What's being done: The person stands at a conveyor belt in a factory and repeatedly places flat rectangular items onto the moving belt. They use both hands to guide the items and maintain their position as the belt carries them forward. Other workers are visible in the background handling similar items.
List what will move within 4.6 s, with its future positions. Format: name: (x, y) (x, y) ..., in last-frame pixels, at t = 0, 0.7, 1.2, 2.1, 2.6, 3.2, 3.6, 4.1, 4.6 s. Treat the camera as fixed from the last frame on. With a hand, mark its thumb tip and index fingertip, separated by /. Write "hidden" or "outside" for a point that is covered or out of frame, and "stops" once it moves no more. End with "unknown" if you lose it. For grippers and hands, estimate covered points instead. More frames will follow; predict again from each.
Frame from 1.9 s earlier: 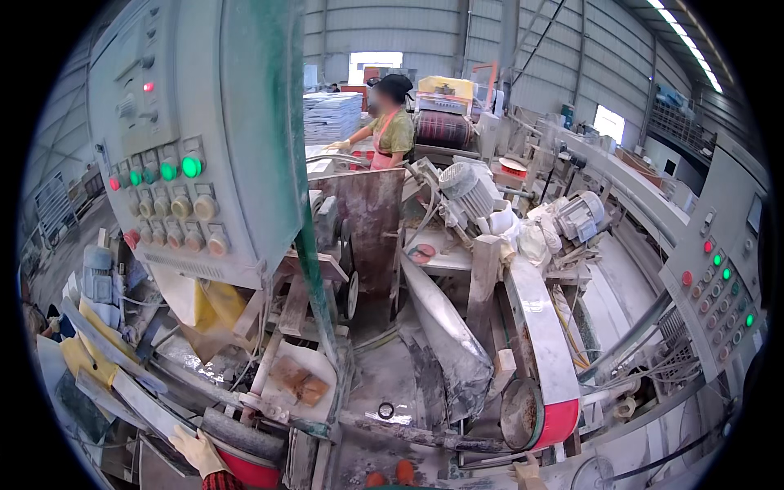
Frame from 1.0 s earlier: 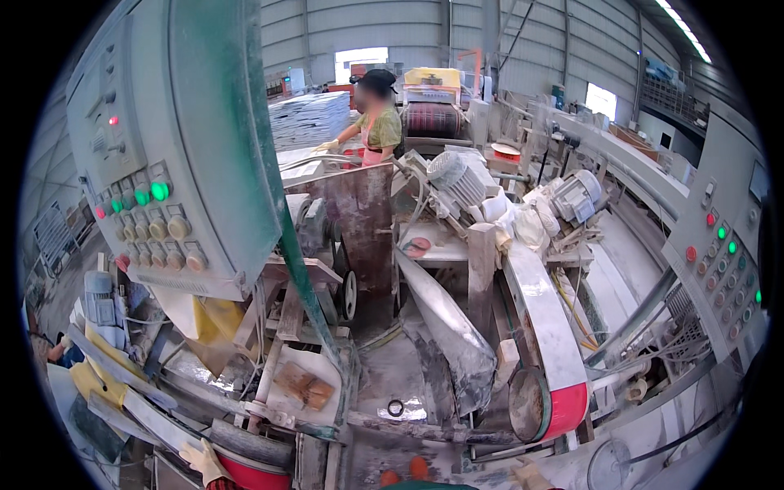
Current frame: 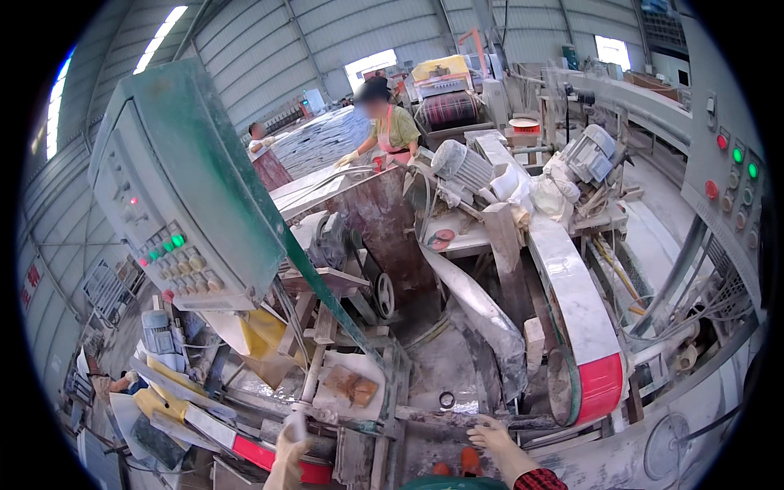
white marble tile: (295, 426) (528, 384) (601, 367) (600, 361) (597, 346) hidden hidden hidden hidden
left hand: (312, 441)/(292, 426) (355, 426)/(345, 405) (279, 460)/(258, 455) (293, 454)/(268, 446) (307, 460)/(275, 449) (274, 450)/(245, 443) (286, 453)/(260, 448) (288, 454)/(263, 450) (275, 447)/(249, 441)
right hand: (477, 427)/(479, 416) (529, 397)/(551, 375) (597, 376)/(622, 368) (592, 374)/(615, 353) (575, 377)/(595, 349) (574, 402)/(599, 382) (543, 450)/(564, 435) (520, 441)/(536, 425) (537, 446)/(551, 435)

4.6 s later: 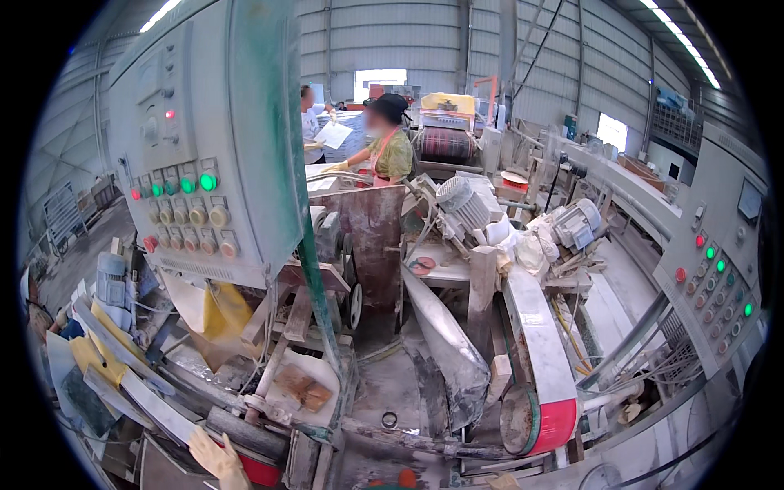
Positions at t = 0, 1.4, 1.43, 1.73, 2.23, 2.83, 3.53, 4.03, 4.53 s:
white marble tile: hidden (208, 445) (209, 446) (289, 420) (506, 406) (569, 396) (559, 390) (559, 390) hidden
left hand: (222, 440)/(195, 428) (232, 448)/(209, 439) (234, 448)/(210, 439) (300, 434)/(284, 409) (386, 442)/(385, 411) (239, 443)/(214, 433) (223, 436)/(199, 423) (226, 439)/(207, 430) (233, 442)/(212, 432)
right hand: (484, 473)/(496, 465) (468, 477)/(474, 473) (464, 478)/(468, 474) (430, 453)/(431, 445) (484, 424)/(507, 405) (553, 412)/(576, 407) (545, 420)/(559, 420) (510, 476)/(521, 467) (479, 461)/(487, 450)

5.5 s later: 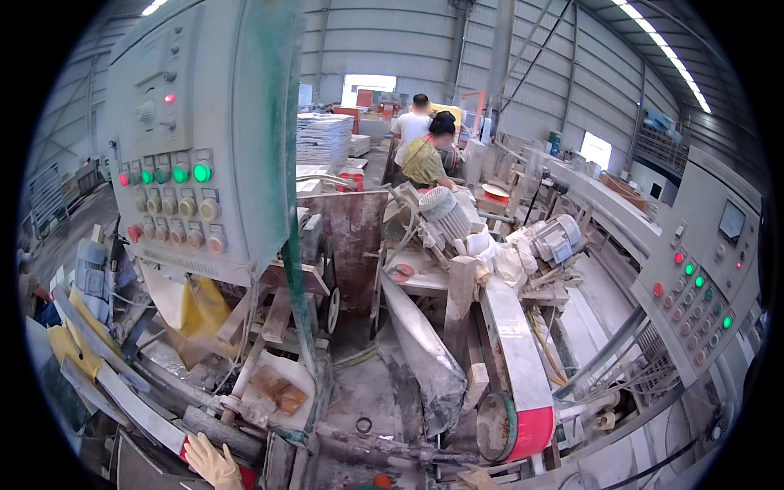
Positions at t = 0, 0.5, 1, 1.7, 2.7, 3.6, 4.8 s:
white marble tile: hidden hidden (169, 429) (196, 438) (528, 418) (536, 414) (533, 395)
left hand: (222, 450)/(196, 435) (187, 430)/(162, 419) (192, 434)/(170, 422) (221, 436)/(207, 418) (204, 446)/(184, 423) (216, 456)/(194, 432) (189, 432)/(174, 421)
right hand: (458, 473)/(464, 466) (461, 475)/(469, 466) (453, 475)/(457, 465) (443, 472)/(443, 467) (520, 425)/(543, 416) (530, 414)/(547, 416) (436, 468)/(439, 457)

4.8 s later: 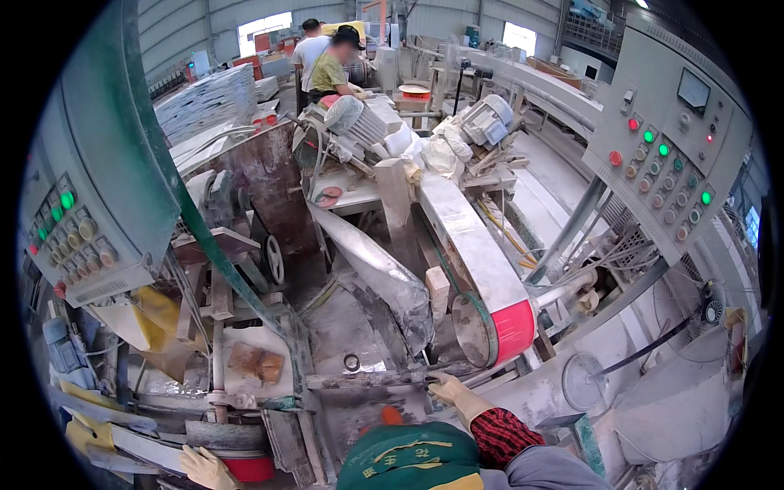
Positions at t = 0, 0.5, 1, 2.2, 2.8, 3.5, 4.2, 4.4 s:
white marble tile: hidden hidden (192, 467) (271, 423) (509, 325) (509, 301) stops
left hand: (199, 449)/(182, 446) (209, 453)/(200, 454) (201, 450)/(186, 454) (300, 427)/(272, 408) (239, 416)/(224, 405) (214, 457)/(190, 455) (215, 456)/(188, 451) (203, 446)/(177, 441)
right hand: (429, 388)/(429, 375) (446, 393)/(444, 384) (349, 417)/(342, 409) (362, 392)/(356, 383) (505, 335)/(521, 314) (504, 310)/(523, 300) (496, 340)/(515, 332) (497, 368)/(513, 357)

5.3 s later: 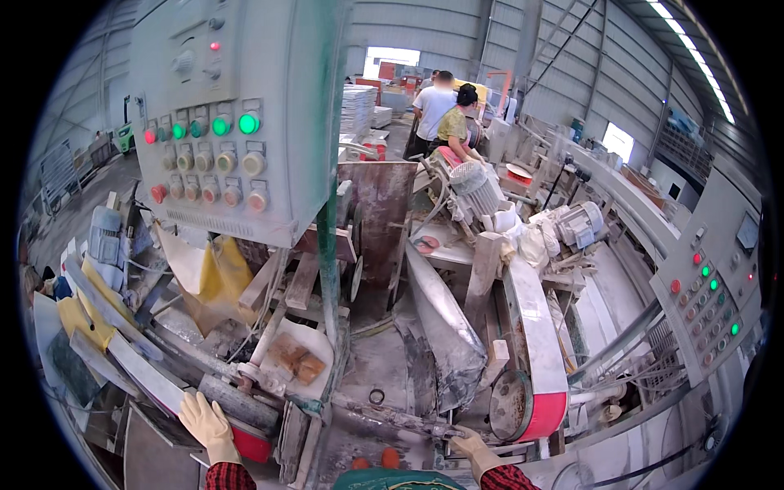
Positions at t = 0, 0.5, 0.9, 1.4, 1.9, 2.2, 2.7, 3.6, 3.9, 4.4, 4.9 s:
white marble tile: hidden hidden hidden (196, 417) (188, 403) (245, 394) (359, 362) (539, 392) (537, 391) (543, 390) (545, 388)
left hand: (213, 405)/(197, 395) (219, 408)/(203, 398) (224, 410)/(207, 400) (228, 416)/(208, 404) (203, 405)/(174, 392) (219, 391)/(190, 372) (358, 380)/(353, 351) (370, 414)/(359, 398) (337, 425)/(327, 412) (366, 430)/(359, 415) (358, 421)/(349, 408)
right hand: (450, 441)/(454, 427) (469, 453)/(471, 445) (434, 433)/(433, 422) (448, 439)/(448, 431) (456, 454)/(460, 445) (451, 442)/(453, 434) (459, 406)/(457, 398) (538, 398)/(557, 396) (535, 396)/(552, 394) (544, 395)/(556, 395) (551, 400)/(559, 399)

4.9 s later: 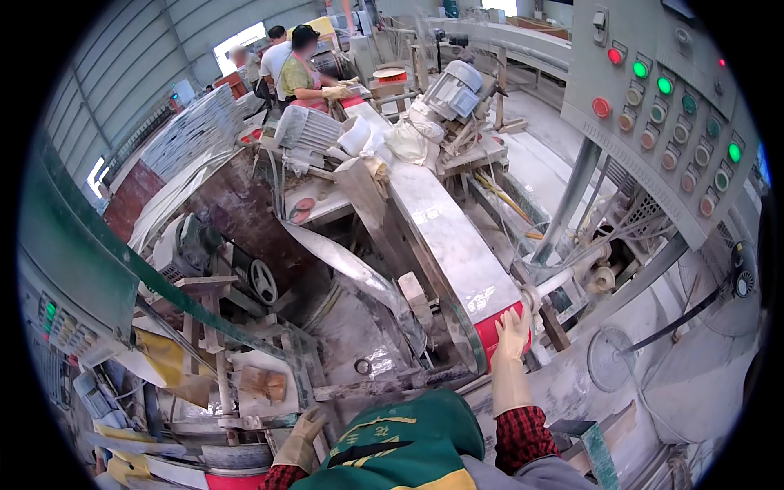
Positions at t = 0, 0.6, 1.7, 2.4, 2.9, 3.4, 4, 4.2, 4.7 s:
white marble tile: hidden hidden (205, 479) (338, 374) (495, 333) (505, 308) (490, 308) stops
left hand: (325, 420)/(317, 409) (223, 433)/(209, 429) (215, 474)/(198, 480) (349, 398)/(332, 372) (366, 408)/(363, 389) (320, 428)/(320, 422) (275, 429)/(276, 425) (228, 440)/(216, 434) (216, 469)/(203, 470)
right hand: (503, 313)/(518, 303) (484, 317)/(495, 307) (419, 353)/(422, 339) (375, 374)/(380, 358) (494, 339)/(525, 323) (507, 313)/(536, 304) (499, 317)/(523, 306) (506, 344)/(527, 333) (517, 332)/(500, 344)

